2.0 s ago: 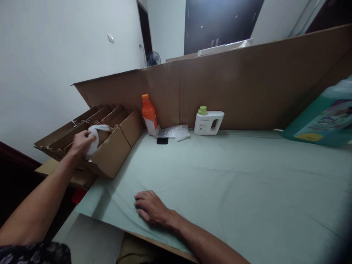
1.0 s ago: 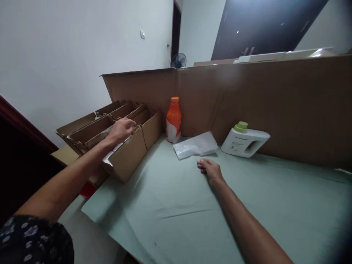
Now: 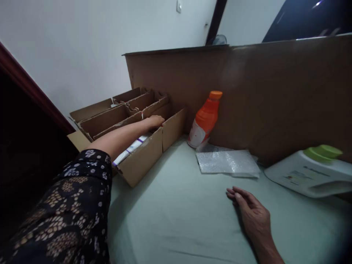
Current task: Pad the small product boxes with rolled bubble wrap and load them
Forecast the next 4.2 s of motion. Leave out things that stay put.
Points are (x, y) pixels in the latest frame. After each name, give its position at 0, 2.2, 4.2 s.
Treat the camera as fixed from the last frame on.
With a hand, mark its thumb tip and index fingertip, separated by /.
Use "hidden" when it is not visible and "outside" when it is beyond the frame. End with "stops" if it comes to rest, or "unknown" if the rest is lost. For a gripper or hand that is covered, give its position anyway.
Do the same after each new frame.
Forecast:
long bubble wrap sheet: hidden (234, 154) (211, 183)
left hand: (166, 128)/(166, 124) (197, 108)/(203, 98) (122, 102)/(120, 99)
right hand: (234, 191)/(232, 188) (233, 176)/(231, 172) (234, 177)/(233, 177)

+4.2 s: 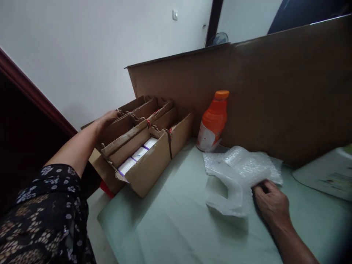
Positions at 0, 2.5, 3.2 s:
long bubble wrap sheet: (229, 192) (229, 192) (259, 231)
right hand: (255, 184)/(254, 184) (259, 186)/(251, 183) (287, 190)/(274, 178)

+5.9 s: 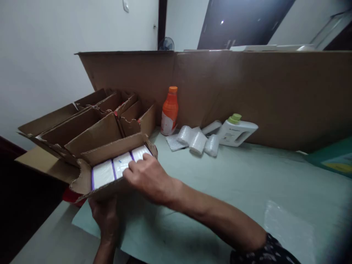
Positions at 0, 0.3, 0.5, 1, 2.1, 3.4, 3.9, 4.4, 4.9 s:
cardboard box of white and purple packs: (113, 172) (189, 196) (203, 194) (227, 179) (220, 167) stops
long bubble wrap sheet: (289, 231) (289, 231) (289, 231) (289, 231) outside (224, 228) (221, 226) (227, 232) (231, 232)
left hand: (115, 191)/(101, 186) (159, 208)/(147, 191) (176, 205)/(163, 186) (196, 189)/(186, 171) (218, 234)/(220, 217) outside (209, 248)/(202, 217) (188, 208)/(193, 204) (186, 239)/(194, 214)
right hand: (130, 172)/(134, 177) (223, 230)/(203, 223) (276, 236)/(275, 220) (236, 198)/(237, 188) (279, 226)/(287, 230) (219, 229)/(213, 217) (233, 236)/(225, 218) (239, 219)/(235, 216) (251, 253)/(243, 228)

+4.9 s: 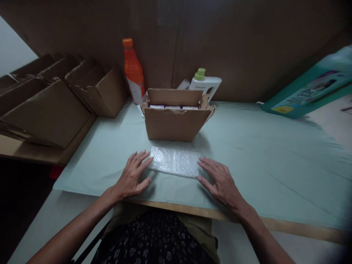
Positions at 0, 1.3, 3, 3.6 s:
long bubble wrap sheet: (174, 162) (177, 166) (181, 97) (178, 107)
left hand: (150, 177)/(156, 160) (153, 166)/(151, 149) (167, 96)/(160, 110) (163, 125)/(155, 115)
right hand: (197, 176)/(194, 163) (194, 168)/(200, 152) (192, 92)/(199, 109) (190, 127)/(198, 111)

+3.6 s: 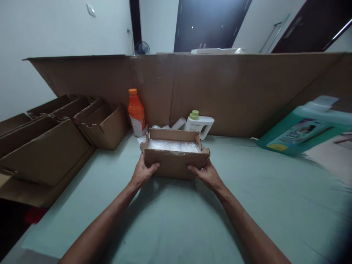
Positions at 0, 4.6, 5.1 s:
cardboard box of white and purple packs: (174, 155) (298, 166) (298, 166)
left hand: (160, 162)/(152, 149) outside/(297, 251) (147, 168)/(149, 155)
right hand: (187, 166)/(194, 148) (287, 234)/(283, 219) (185, 223)/(180, 205)

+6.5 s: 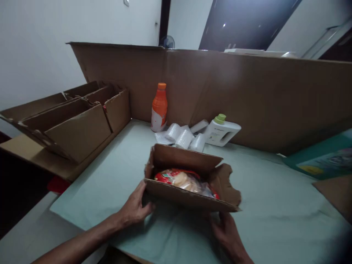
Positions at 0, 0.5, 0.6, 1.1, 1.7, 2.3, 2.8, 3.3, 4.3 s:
cardboard box with red snack bag: (188, 183) (206, 188) (206, 187) (204, 185) (197, 152) (195, 154) (195, 154) (195, 154) (197, 161)
loosely rolled bubble wrap piece: (197, 144) (197, 144) (198, 146) (208, 158) (227, 177) (187, 222) (178, 216) (176, 214) (184, 214)
left hand: (152, 202)/(152, 179) (163, 197)/(163, 178) (163, 197)/(163, 179) (166, 195)/(163, 181) (169, 171)/(166, 156) (183, 215)/(181, 209) (171, 217)/(169, 212) (158, 208)/(155, 207) (170, 170)/(169, 161)

